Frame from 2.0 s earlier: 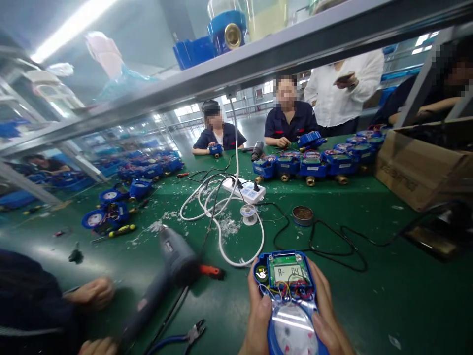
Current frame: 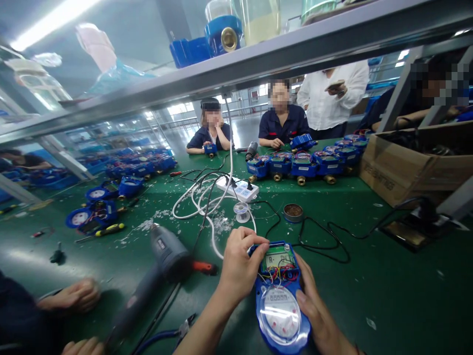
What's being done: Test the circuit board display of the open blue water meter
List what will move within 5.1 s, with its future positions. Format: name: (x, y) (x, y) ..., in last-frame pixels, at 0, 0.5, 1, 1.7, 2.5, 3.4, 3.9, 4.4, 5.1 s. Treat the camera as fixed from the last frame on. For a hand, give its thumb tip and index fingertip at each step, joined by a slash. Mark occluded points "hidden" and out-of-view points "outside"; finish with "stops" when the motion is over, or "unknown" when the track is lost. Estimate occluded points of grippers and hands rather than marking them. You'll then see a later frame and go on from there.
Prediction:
open blue water meter with LCD board: (281, 296) (281, 295) (280, 294) (277, 286) (285, 280) (278, 279) (277, 281) stops
left hand: (264, 243)/(267, 244) (264, 243)/(266, 246) (263, 244)/(265, 246) (264, 275)/(261, 245) (279, 273)/(261, 231) (260, 274)/(250, 242) (265, 277)/(247, 238) (266, 275)/(251, 238) (266, 280)/(252, 239)
right hand: (301, 288)/(295, 255) (302, 288)/(296, 255) (300, 287)/(295, 253) (281, 269)/(279, 240) (295, 269)/(290, 233) (293, 282)/(285, 249) (285, 273)/(283, 236) (283, 266)/(283, 234) (285, 272)/(285, 238)

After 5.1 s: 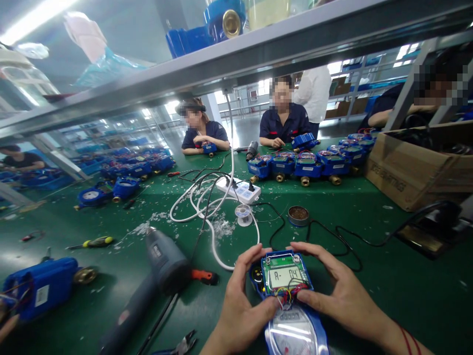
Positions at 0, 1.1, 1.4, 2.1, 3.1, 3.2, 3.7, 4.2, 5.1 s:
open blue water meter with LCD board: (289, 306) (289, 307) (289, 304) (292, 304) (293, 306) (293, 307) (294, 302) (300, 308) (295, 309)
left hand: (275, 298)/(258, 249) (276, 299)/(259, 252) (276, 298)/(259, 252) (273, 293)/(261, 255) (278, 294)/(272, 254) (276, 293)/(268, 255) (275, 285)/(262, 253) (279, 292)/(272, 260) (251, 258)/(251, 243)
right hand: (299, 290)/(295, 248) (299, 295)/(295, 250) (301, 295)/(295, 245) (304, 251)/(288, 252) (306, 250)/(290, 248) (306, 252)/(290, 249) (312, 250)/(294, 250) (309, 250)/(293, 250) (305, 258)/(293, 252)

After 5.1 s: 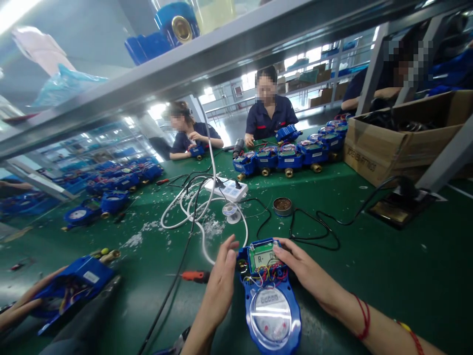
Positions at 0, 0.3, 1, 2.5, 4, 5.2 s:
open blue water meter with LCD board: (269, 292) (272, 294) (251, 302) (261, 294) (254, 288) (250, 290)
left hand: (230, 252)/(233, 238) (242, 258)/(249, 253) (238, 301)/(225, 245) (229, 257)/(243, 262) (229, 275)/(232, 272) (223, 286)/(240, 300)
right hand: (276, 246)/(271, 241) (274, 247)/(270, 254) (277, 289)/(270, 238) (274, 257)/(271, 238) (257, 261)/(263, 227) (256, 273)/(258, 234)

